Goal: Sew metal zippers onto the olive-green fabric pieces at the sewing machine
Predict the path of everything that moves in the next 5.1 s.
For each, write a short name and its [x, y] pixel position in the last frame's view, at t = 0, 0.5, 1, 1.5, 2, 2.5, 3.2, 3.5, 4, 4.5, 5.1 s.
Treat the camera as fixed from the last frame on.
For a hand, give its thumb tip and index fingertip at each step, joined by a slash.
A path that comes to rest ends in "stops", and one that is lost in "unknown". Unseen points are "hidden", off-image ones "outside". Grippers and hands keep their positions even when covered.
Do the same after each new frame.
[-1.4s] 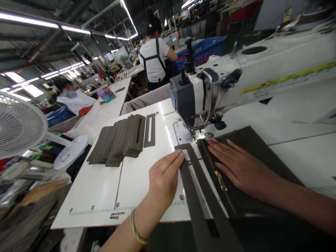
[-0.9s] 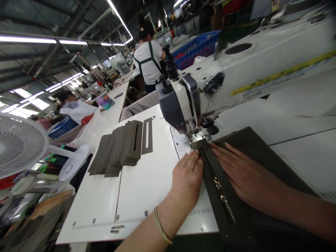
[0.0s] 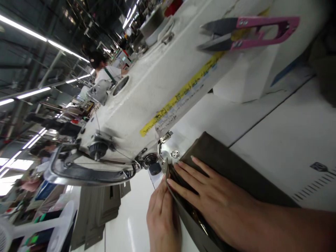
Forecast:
olive slotted zipper facing strip: [195, 220] [197, 225] [201, 224] [188, 210] [182, 202] [182, 203] [188, 202] [187, 195] [184, 197] [183, 195] [174, 181]
olive fabric panel with metal zipper: [228, 196] [230, 201] [230, 203] [207, 188] [197, 182] [199, 183] [205, 183] [204, 179] [209, 183] [207, 181] [195, 164]
left hand: [167, 200]/[172, 182] [166, 200]/[175, 184] [175, 201]/[178, 189] [166, 185]/[170, 177] [164, 185]/[170, 176] [165, 185]/[170, 175] [167, 182]/[170, 174] [167, 178]/[170, 173] [177, 197]/[178, 187] [178, 197]/[180, 189] [168, 179]/[171, 176]
right hand: [188, 206]/[169, 181] [187, 204]/[172, 179] [196, 202]/[173, 188] [188, 186]/[165, 177] [187, 184]/[163, 176] [188, 186]/[162, 177] [186, 180]/[163, 173] [188, 191]/[167, 186] [216, 244]/[200, 237] [217, 246]/[202, 239] [197, 217]/[186, 213]

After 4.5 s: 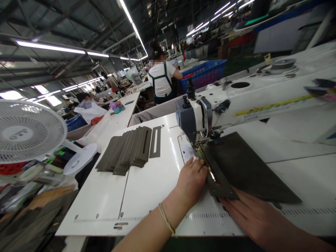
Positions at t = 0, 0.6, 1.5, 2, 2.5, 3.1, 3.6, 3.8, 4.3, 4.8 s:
olive slotted zipper facing strip: [213, 172] [208, 161] [203, 157] [207, 158] [209, 158] [207, 155] [207, 151] stops
olive fabric panel with metal zipper: [243, 168] [235, 155] [229, 151] [227, 150] [230, 151] [231, 150] [230, 145] [229, 143] [227, 143] [227, 140]
left hand: [206, 172]/[208, 168] [201, 158]/[202, 158] [202, 167]/[203, 157] [203, 170]/[205, 160] [204, 172]/[206, 158] [204, 170]/[208, 166] [204, 160]/[207, 159] [200, 155]/[203, 156] [201, 160]/[202, 160] [199, 156]/[201, 157]
right hand: [235, 205]/[218, 202] [224, 185]/[210, 183] [208, 159]/[202, 159] [209, 147]/[209, 153] [209, 143]/[211, 148] [217, 174]/[209, 175] [211, 164]/[206, 167] [209, 158]/[201, 160] [218, 165]/[205, 163] [211, 153]/[207, 155]

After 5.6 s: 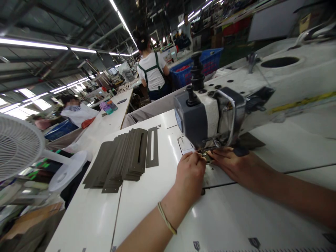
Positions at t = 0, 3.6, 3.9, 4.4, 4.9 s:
olive slotted zipper facing strip: [208, 153] [234, 148] [249, 145] [250, 146] [253, 143]
olive fabric panel with metal zipper: [242, 143] [271, 184] [274, 187] [270, 186] [271, 186]
left hand: [204, 162]/[205, 163] [208, 169]/[210, 164] [198, 159]/[203, 159] [204, 166]/[208, 162] [207, 163]/[208, 165]
right hand: [217, 158]/[209, 158] [238, 147]/[246, 152] [221, 169]/[215, 163] [219, 170]/[215, 169] [220, 163]/[208, 158]

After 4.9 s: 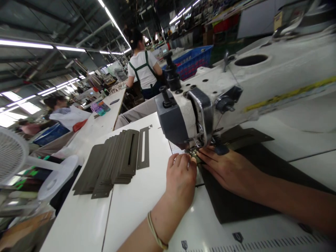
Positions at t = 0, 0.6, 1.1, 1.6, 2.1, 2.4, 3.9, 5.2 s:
olive slotted zipper facing strip: [236, 141] [233, 138] [233, 137] [219, 181] [231, 182] [225, 177] [216, 200] [215, 196]
olive fabric panel with metal zipper: [252, 182] [245, 177] [245, 175] [235, 188] [246, 226] [235, 207] [255, 196] [249, 194]
left hand: [194, 162]/[196, 164] [191, 160]/[193, 161] [191, 159]/[193, 161] [188, 191]/[196, 185] [216, 185]/[218, 179] [210, 178]/[216, 174] [196, 172]/[197, 176] [192, 167]/[199, 162]
right hand: [207, 162]/[196, 157] [203, 158]/[193, 154] [203, 156]/[193, 154] [260, 213]/[232, 200] [242, 203]/[243, 198] unknown

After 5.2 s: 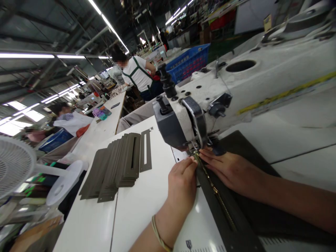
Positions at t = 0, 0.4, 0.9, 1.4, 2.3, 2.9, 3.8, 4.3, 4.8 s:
olive slotted zipper facing strip: [217, 196] [220, 196] [217, 188] [213, 188] [210, 179] [208, 178] [201, 163] stops
olive fabric panel with metal zipper: [249, 193] [254, 189] [250, 181] [249, 182] [244, 174] [240, 170] [229, 154] [224, 157] [228, 154]
left hand: [193, 168]/[200, 163] [201, 169]/[204, 166] [196, 164]/[198, 162] [202, 183]/[206, 176] [204, 175]/[205, 169] [206, 185]/[208, 176] [193, 164]/[197, 162] [201, 186]/[200, 164] [203, 186]/[202, 163]
right hand: [210, 162]/[197, 157] [210, 162]/[197, 159] [206, 157]/[195, 156] [249, 237]/[223, 214] [240, 214]/[217, 207] [237, 206]/[216, 199] [215, 174]/[201, 174] [203, 154]/[204, 155] [200, 152]/[203, 154]

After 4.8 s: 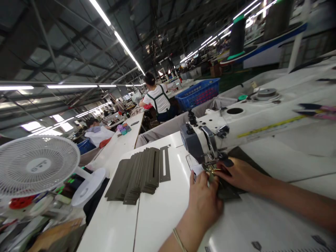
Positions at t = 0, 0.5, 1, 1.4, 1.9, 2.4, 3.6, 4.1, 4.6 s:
olive slotted zipper facing strip: [218, 178] [222, 177] [223, 179] [218, 176] [218, 173] [215, 169] stops
olive fabric panel with metal zipper: [242, 172] [242, 170] [246, 170] [241, 169] [244, 169] [240, 164] [238, 163] [236, 161] [236, 161]
left hand: [220, 199]/[218, 177] [219, 198]/[219, 177] [220, 197]/[220, 177] [212, 186]/[219, 182] [217, 188]/[220, 186] [211, 179]/[215, 179] [213, 180]/[214, 182] [210, 181]/[213, 178] [211, 177]/[211, 178]
right hand: [216, 168]/[219, 171] [216, 168]/[221, 169] [216, 160]/[218, 163] [230, 199]/[220, 185] [236, 190]/[218, 187] [229, 179]/[213, 178] [230, 179]/[216, 178] [229, 175]/[214, 173] [225, 171]/[214, 173]

